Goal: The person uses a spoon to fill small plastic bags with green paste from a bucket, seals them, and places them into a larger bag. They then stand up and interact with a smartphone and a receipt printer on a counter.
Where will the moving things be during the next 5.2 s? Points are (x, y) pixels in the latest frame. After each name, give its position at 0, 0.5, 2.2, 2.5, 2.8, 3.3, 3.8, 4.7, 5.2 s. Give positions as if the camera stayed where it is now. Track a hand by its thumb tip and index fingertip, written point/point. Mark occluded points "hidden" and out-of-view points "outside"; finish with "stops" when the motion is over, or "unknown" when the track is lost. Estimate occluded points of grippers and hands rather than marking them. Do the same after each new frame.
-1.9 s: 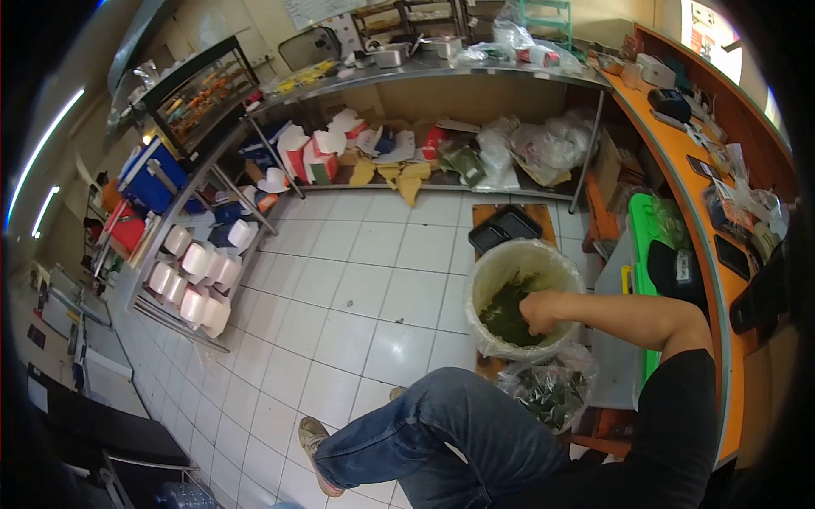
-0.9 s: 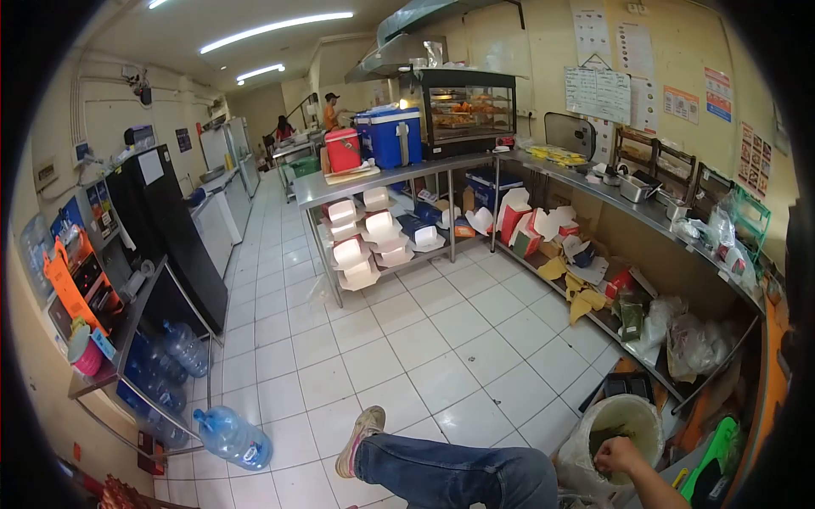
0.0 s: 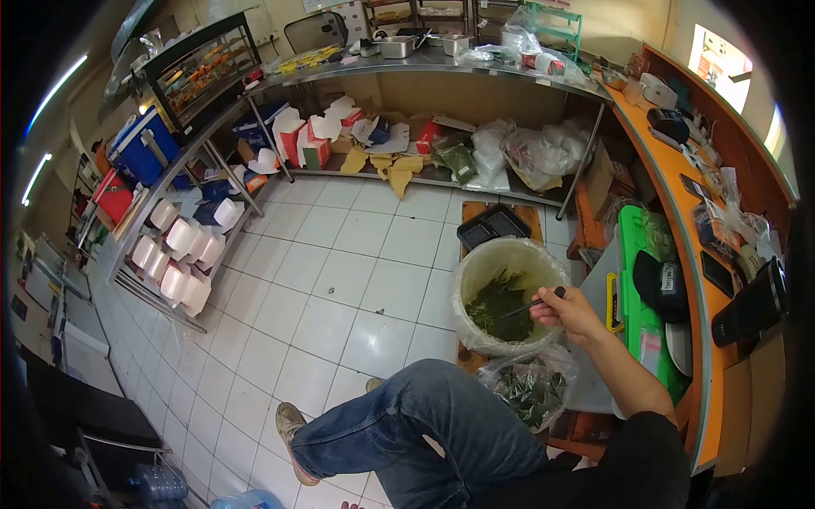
black spoon: (527, 307) (546, 315) hidden (558, 311) (555, 309) (561, 301) (569, 281) (544, 281) (540, 282)
small clear plastic bag: hidden hidden hidden hidden (360, 425) (496, 281) (505, 293) (505, 300) (504, 307)

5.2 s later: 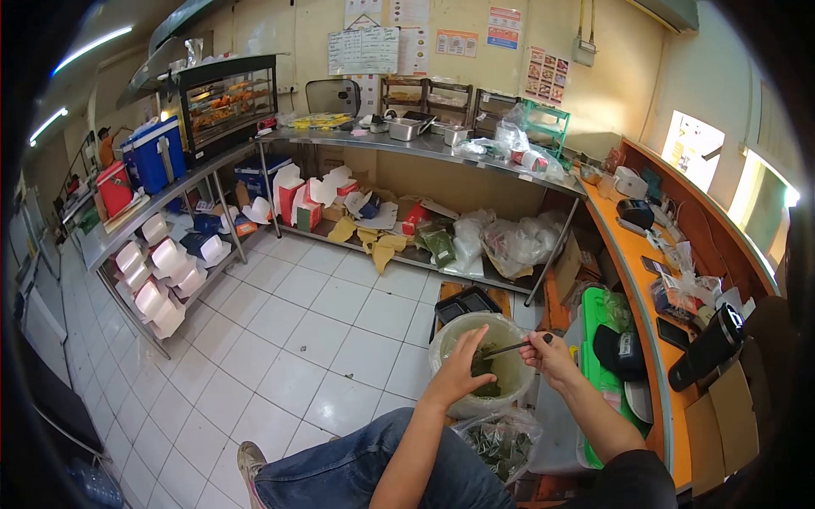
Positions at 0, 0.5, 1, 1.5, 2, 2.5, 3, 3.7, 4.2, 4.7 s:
black spoon: (511, 347) (504, 356) (512, 357) (504, 350) (495, 366) (499, 360) (499, 355) (509, 359) stops
small clear plastic bag: (480, 364) (476, 358) (479, 357) (476, 362) (480, 363) (475, 357) (476, 355) (458, 357) hidden hidden
left hand: (494, 380)/(487, 325) (491, 369)/(483, 326) (482, 366)/(483, 343) (492, 368)/(477, 357) (497, 369)/(483, 357) (496, 362)/(479, 352) (496, 358)/(477, 347) (456, 337)/(449, 319) (367, 481)/(341, 434) unknown
right hand: (534, 333)/(526, 342) (536, 350)/(526, 355) (540, 348)/(531, 354) (521, 339)/(515, 343) (509, 378)/(508, 371) (512, 371)/(507, 364) (506, 369)/(516, 363) (546, 355)/(554, 341) (365, 473)/(355, 465) unknown

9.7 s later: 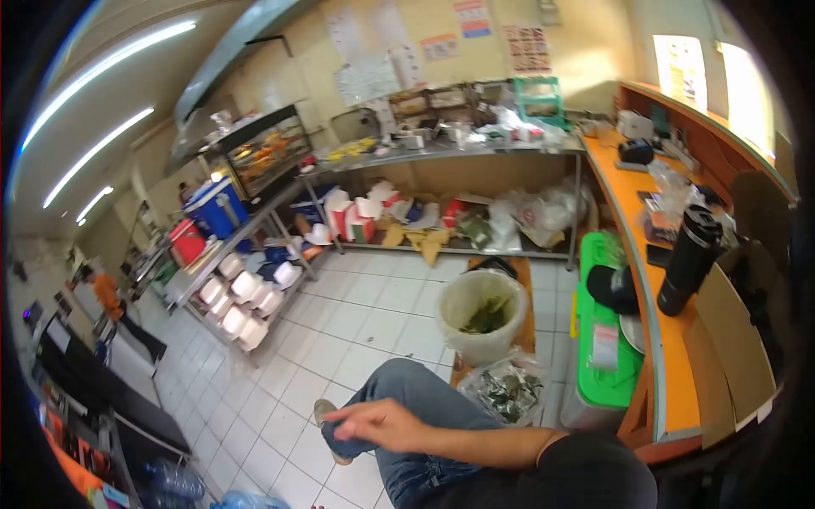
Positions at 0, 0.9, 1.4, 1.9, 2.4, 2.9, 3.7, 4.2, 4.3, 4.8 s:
left hand: outside (314, 423)/(322, 426) (240, 339)/(257, 337) (286, 299)/(295, 301) (297, 276)/(308, 279) (321, 231)/(331, 233) (447, 132)/(459, 144) (491, 116)/(498, 119) (501, 121)/(510, 125) (558, 116)/(562, 120)
right hand: (340, 449)/(329, 450) (319, 380)/(320, 365) (313, 387)/(306, 375) (379, 251)/(386, 257) (316, 256)/(320, 263) (334, 223)/(343, 227) (439, 148)/(450, 138) (561, 139)/(559, 147) (592, 132)/(595, 137) (682, 182)/(693, 182)

